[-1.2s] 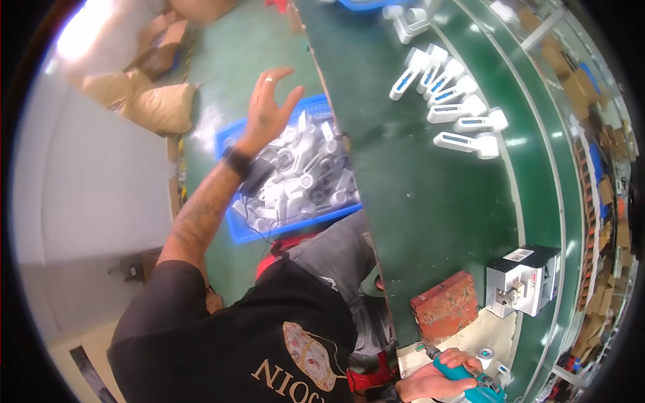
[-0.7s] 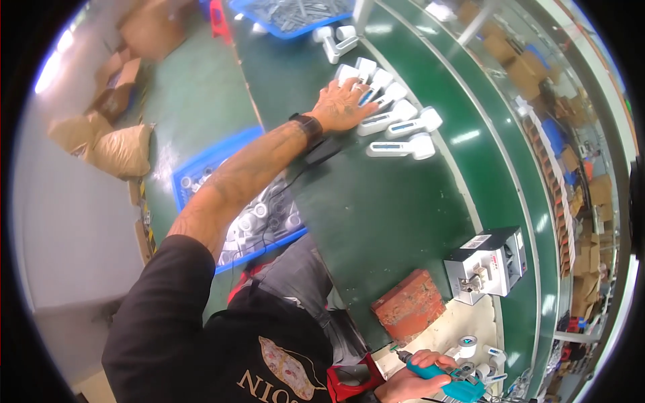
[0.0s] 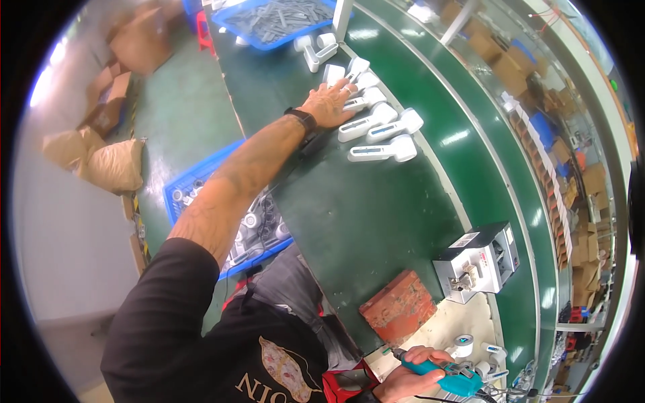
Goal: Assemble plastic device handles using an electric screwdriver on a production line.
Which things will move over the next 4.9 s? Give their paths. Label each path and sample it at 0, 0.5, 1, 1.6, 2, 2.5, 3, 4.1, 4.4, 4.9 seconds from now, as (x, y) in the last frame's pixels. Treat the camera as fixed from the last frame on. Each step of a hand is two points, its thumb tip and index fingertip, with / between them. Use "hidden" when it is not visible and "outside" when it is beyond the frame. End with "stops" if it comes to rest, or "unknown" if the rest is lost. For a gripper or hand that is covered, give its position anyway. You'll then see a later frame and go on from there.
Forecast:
bunch of four white plastic handles: (353, 87) (348, 88) (235, 151) hidden hidden hidden hidden hidden hidden hidden
bunch of three white plastic handles: (385, 133) (385, 133) (385, 133) (385, 133) (363, 151) (237, 203) hidden hidden hidden hidden
teal electric screwdriver: (441, 373) (438, 369) (432, 369) (426, 378) (395, 368) (408, 346) hidden hidden (448, 383) (531, 357)
left hand: (349, 111)/(350, 90) (346, 110)/(353, 93) (233, 187)/(230, 164) (382, 168)/(383, 128) (372, 174)/(376, 148) (247, 211)/(234, 191) (294, 198)/(278, 180) (206, 269)/(207, 267) (223, 223)/(223, 217) (361, 238)/(377, 222)
right hand: (442, 377)/(435, 352) (443, 374)/(435, 349) (448, 373)/(437, 348) (445, 373)/(437, 350) (430, 363)/(433, 338) (454, 343)/(435, 330) (445, 349)/(447, 346) (429, 376)/(441, 365) (395, 373)/(413, 368) (386, 364)/(406, 362)

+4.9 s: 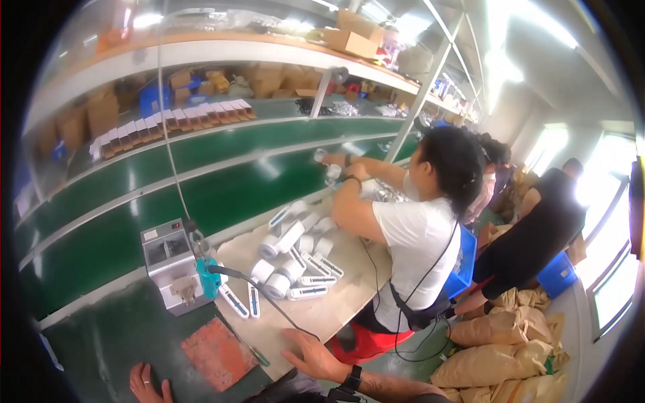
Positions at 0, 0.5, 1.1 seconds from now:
left hand: (160, 381)/(145, 367) (165, 380)/(144, 360) (174, 388)/(154, 369)
right hand: (285, 354)/(285, 332) (287, 353)/(289, 326) (306, 364)/(295, 336)

